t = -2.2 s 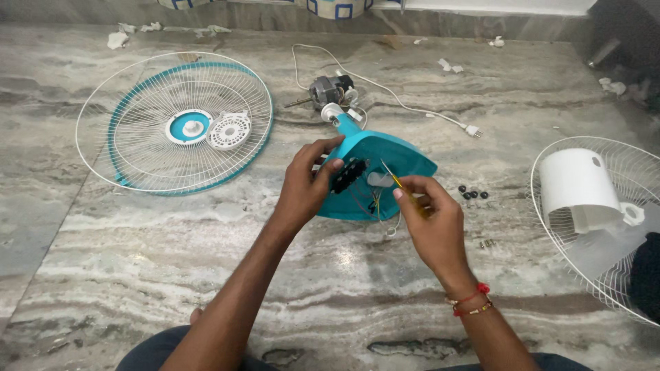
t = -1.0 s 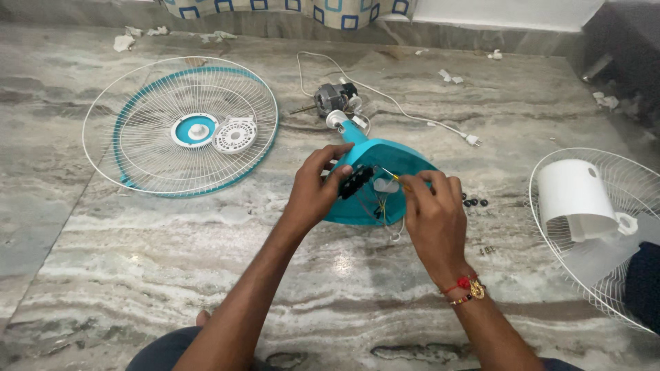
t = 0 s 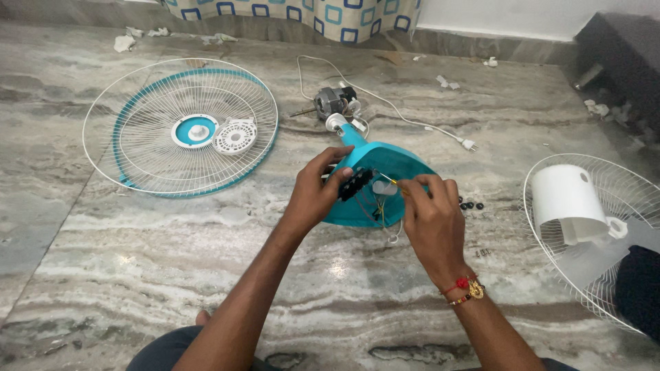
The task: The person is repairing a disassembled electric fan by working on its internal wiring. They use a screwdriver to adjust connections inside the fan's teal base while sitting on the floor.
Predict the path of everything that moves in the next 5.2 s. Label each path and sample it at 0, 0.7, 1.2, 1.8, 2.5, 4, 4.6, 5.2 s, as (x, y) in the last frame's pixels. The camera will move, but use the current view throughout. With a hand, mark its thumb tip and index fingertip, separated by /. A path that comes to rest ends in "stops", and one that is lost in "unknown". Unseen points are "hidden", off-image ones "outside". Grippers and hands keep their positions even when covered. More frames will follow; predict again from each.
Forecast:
yellow screwdriver: (397, 184) (403, 188) (395, 194) (407, 208) (403, 186) (402, 188) (407, 197) (401, 187)
left hand: (351, 170)/(352, 147) (351, 170)/(352, 147) (351, 173)/(352, 150) (349, 168)/(349, 137) (354, 170)/(356, 142) (354, 183)/(356, 149) (344, 180)/(354, 147) (346, 173)/(356, 145)
right hand: (405, 194)/(402, 183) (411, 198)/(397, 181) (388, 196)/(394, 193) (403, 213)/(405, 204) (406, 195)/(402, 182) (397, 185)/(395, 193) (408, 204)/(407, 198) (407, 195)/(406, 184)

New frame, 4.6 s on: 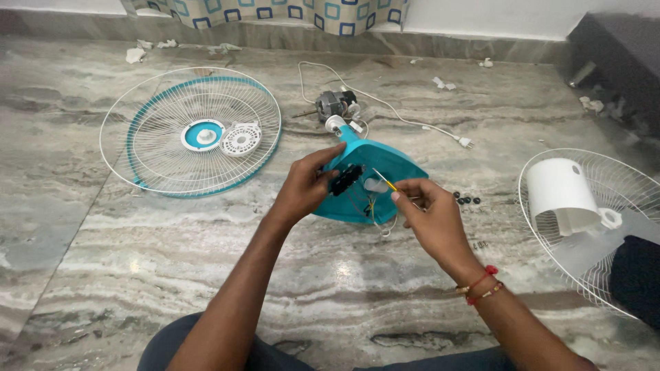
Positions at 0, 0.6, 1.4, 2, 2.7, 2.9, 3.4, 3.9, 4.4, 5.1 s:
yellow screwdriver: (395, 190) (388, 179) (388, 184) (381, 185) (394, 186) (389, 185) (389, 185) (385, 187) (382, 184) (392, 185)
left hand: (335, 175)/(343, 143) (337, 169)/(345, 142) (341, 170)/(345, 143) (340, 177)/(343, 145) (343, 171)/(346, 135) (343, 171)/(347, 133) (345, 170)/(348, 136) (344, 174)/(348, 140) (344, 170)/(347, 138) (333, 161)/(336, 140)
right hand: (395, 196)/(395, 191) (393, 187)/(392, 177) (394, 197)/(384, 177) (376, 190)/(380, 189) (392, 193)/(397, 182) (385, 190)/(388, 179) (387, 188)/(388, 177) (378, 183)/(382, 179) (383, 189)/(382, 191) (390, 192)/(395, 180)

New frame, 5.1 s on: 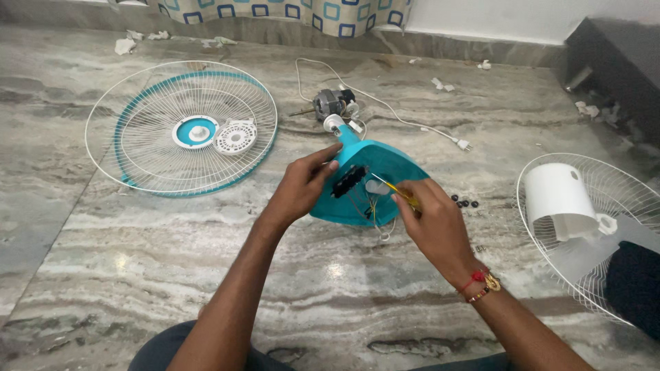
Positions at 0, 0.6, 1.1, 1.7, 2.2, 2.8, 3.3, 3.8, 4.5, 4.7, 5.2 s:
yellow screwdriver: (398, 192) (389, 182) (384, 187) (408, 190) (393, 188) (390, 188) (391, 190) (391, 190) (384, 188) (383, 188) (400, 194)
left hand: (337, 166)/(340, 144) (343, 174)/(343, 146) (346, 178)/(344, 146) (344, 176)/(346, 134) (346, 177)/(352, 140) stops
right hand: (396, 199)/(402, 187) (390, 190)/(393, 184) (384, 191)/(383, 198) (408, 199)/(410, 194) (391, 191)/(394, 183) (389, 194)/(393, 186) (390, 195)/(393, 188) (388, 194)/(393, 185) (384, 193)/(385, 186) (385, 191)/(375, 196) (394, 199)/(401, 194)

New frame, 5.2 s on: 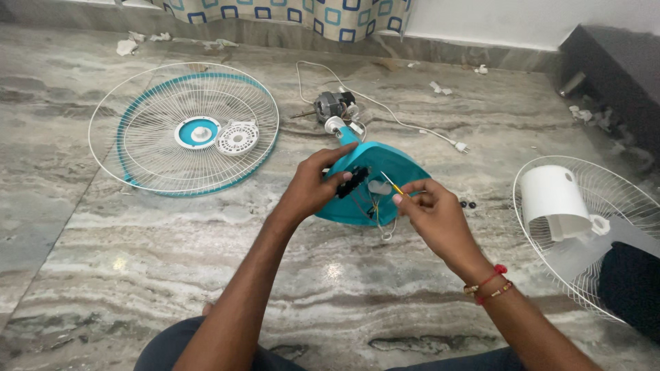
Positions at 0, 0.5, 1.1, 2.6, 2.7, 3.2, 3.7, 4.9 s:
yellow screwdriver: (401, 193) (396, 183) (394, 182) (404, 190) (404, 189) (396, 188) (395, 188) (390, 185)
right hand: (396, 197)/(402, 192) (397, 190)/(398, 180) (394, 190)/(396, 178) (398, 188)/(402, 186) (400, 190)/(404, 185) (393, 189)/(395, 181) (393, 190)/(394, 183) (385, 183)/(386, 189)

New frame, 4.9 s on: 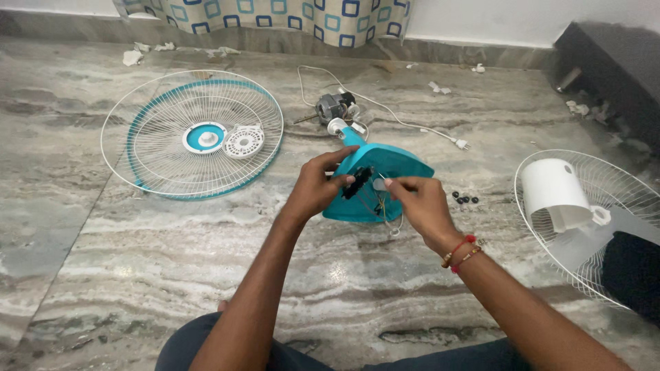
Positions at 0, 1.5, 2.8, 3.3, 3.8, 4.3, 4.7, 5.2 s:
yellow screwdriver: (392, 182) (455, 256) (455, 265) (455, 265) (455, 265) (455, 265) (455, 265) hidden
left hand: (354, 182)/(357, 144) (332, 202)/(323, 175) (253, 197)/(249, 177) (227, 183)/(226, 175) (231, 184)/(233, 176) (248, 185)/(243, 173) (281, 183)/(265, 166) (326, 186)/(303, 156)
right hand: (387, 180)/(389, 186) (458, 262)/(464, 253) (303, 222)/(302, 217) (270, 213)/(270, 207) (262, 210)/(262, 208) (275, 210)/(273, 204) (332, 198)/(332, 190) (421, 174)/(419, 167)

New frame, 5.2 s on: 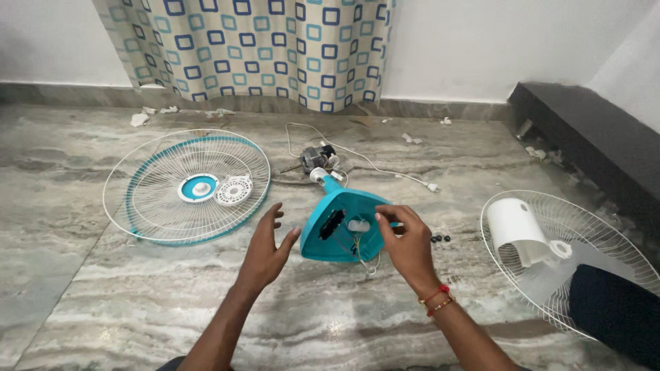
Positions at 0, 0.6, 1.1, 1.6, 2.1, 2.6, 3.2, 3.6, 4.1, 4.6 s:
teal fan base with attached motor: (345, 224) (350, 220) (346, 220) (346, 209) (361, 202) (353, 198) (353, 205) (355, 203) (349, 198) (345, 199)
left hand: (298, 230)/(278, 203) (320, 232)/(309, 197) (315, 232)/(311, 206) (305, 209)/(307, 190) (317, 208)/(317, 184) (299, 196)/(301, 178) (303, 204)/(304, 184) (305, 203)/(300, 180) (296, 200)/(292, 177) (294, 195)/(296, 176)
right hand: (379, 216)/(377, 209) (387, 223)/(387, 216) (385, 217)/(385, 210) (359, 218)/(358, 210) (350, 218)/(347, 210) (349, 217)/(348, 209) (351, 210)/(356, 200) (331, 222)/(330, 197) (325, 206)/(322, 193) (322, 207)/(319, 190)

